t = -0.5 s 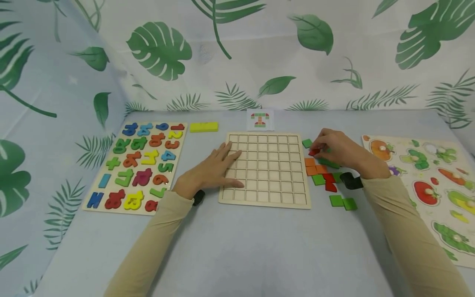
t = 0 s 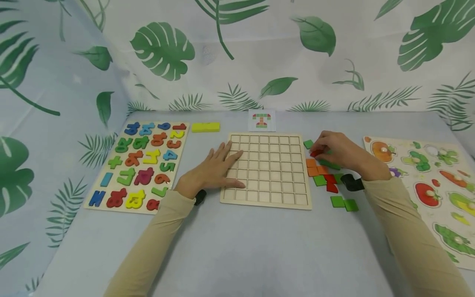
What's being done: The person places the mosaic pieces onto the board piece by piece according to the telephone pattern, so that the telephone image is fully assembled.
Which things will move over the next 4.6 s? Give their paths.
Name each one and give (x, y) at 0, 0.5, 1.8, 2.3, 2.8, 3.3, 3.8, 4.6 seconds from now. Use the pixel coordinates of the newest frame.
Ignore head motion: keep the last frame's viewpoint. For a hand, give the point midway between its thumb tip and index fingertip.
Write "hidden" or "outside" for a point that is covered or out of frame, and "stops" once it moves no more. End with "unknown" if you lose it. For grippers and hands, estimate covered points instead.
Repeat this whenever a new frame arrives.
red quarter-circle mosaic piece: (316, 153) (314, 153) (286, 145) (284, 148) stops
right hand: (321, 157) (317, 157) (293, 146) (291, 147) (291, 146) (290, 146) (290, 146) (311, 138)

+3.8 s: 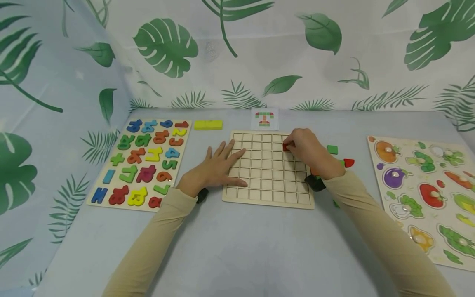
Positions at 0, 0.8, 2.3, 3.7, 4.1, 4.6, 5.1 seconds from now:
green square mosaic piece: (332, 149) hidden (332, 149) (329, 146) (304, 140) (280, 143) (278, 147)
right hand: (293, 145) (315, 138) (338, 149) (334, 148) (309, 143) (287, 144) (286, 145)

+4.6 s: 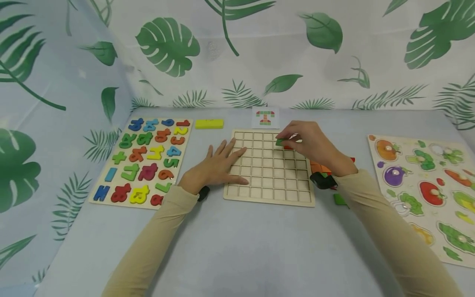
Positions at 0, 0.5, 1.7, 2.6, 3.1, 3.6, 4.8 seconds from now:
right hand: (288, 143) (287, 144) (284, 144) (285, 145) (311, 139) (337, 153) (333, 160)

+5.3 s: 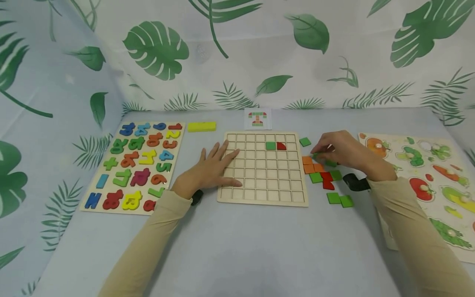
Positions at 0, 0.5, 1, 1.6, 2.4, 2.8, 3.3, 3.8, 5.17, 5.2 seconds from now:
green square mosaic piece: (318, 156) (283, 143) (262, 142) (260, 145) stops
right hand: (322, 158) (291, 145) (269, 141) (266, 144) (266, 143) (266, 144) (266, 145) (271, 141) (313, 143) (313, 143)

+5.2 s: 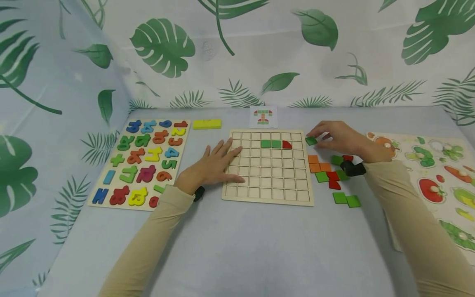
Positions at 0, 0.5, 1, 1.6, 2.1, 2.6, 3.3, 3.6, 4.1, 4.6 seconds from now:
green square mosaic piece: (311, 140) (311, 141) (313, 140) (315, 140) (314, 141) (294, 133) (260, 137) (257, 141) stops
right hand: (319, 142) (319, 142) (320, 141) (322, 142) (320, 142) (300, 133) (268, 136) (263, 141) stops

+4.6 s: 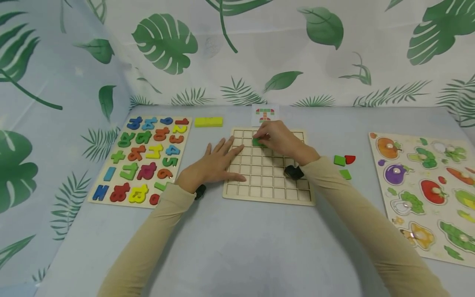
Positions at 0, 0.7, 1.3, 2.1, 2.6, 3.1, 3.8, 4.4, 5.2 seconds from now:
red quarter-circle mosaic piece: (350, 159) (350, 159) (350, 159) (350, 159) (350, 159) (352, 159) (334, 144) (269, 136) (249, 142)
right hand: (264, 141) (264, 142) (269, 142) (350, 155) (355, 161) (357, 162) (339, 150) (276, 141) (256, 141)

